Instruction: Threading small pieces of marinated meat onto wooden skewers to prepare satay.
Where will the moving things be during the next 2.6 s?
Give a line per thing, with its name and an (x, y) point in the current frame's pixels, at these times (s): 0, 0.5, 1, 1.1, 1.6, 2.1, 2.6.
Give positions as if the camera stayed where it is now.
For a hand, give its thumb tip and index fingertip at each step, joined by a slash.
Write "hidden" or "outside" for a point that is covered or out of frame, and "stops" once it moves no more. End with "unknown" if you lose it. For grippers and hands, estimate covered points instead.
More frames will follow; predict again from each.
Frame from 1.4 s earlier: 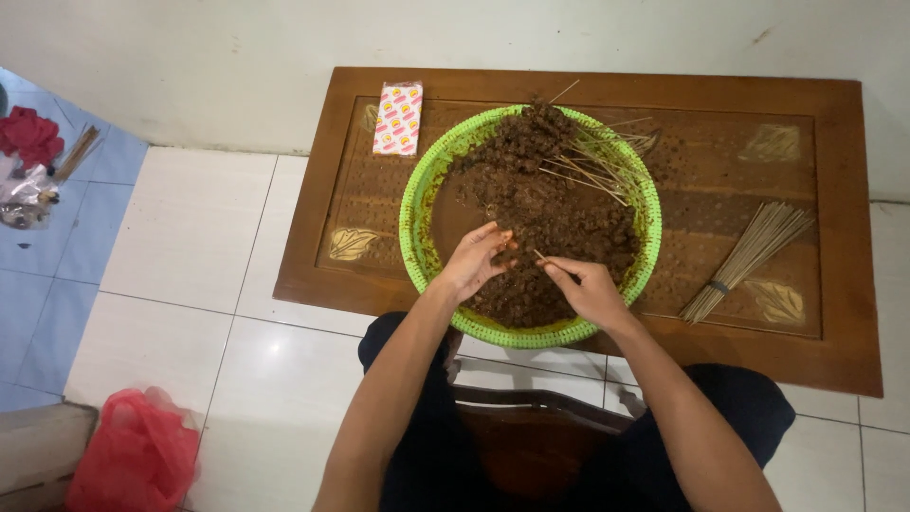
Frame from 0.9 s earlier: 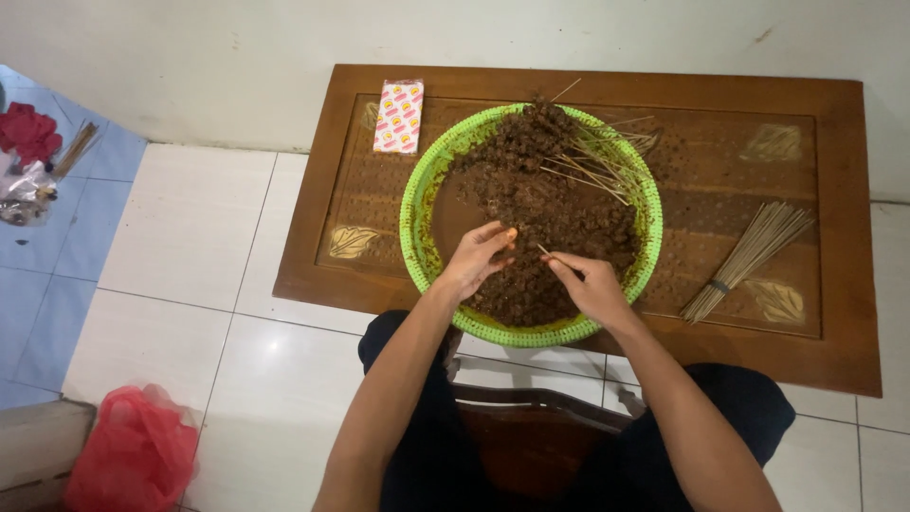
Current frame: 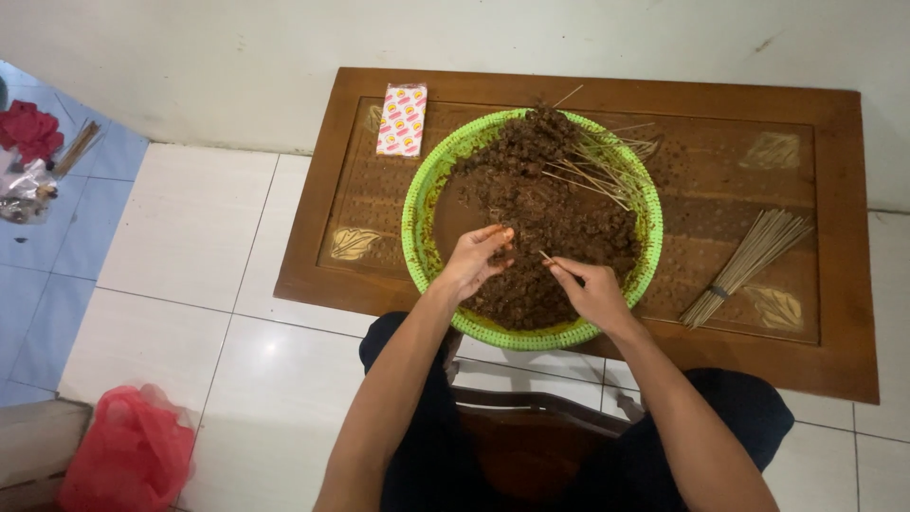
thin wooden skewer: (549, 259) (550, 258) (550, 260) (550, 260) (572, 241) (575, 240) (580, 239)
small piece of marinated meat: (510, 236) (490, 212) (495, 220) (501, 224) hidden hidden hidden
left hand: (512, 234)/(508, 229) (488, 213)/(494, 207) (496, 223)/(495, 218) (500, 228)/(499, 223) (503, 254)/(493, 237) (480, 301)/(464, 287) (465, 268)/(454, 264)
right hand: (554, 268)/(548, 258) (556, 267)/(550, 257) (555, 270)/(550, 260) (555, 270)/(551, 260) (574, 255)/(570, 246) (579, 251)/(572, 246) (581, 250)/(579, 240)

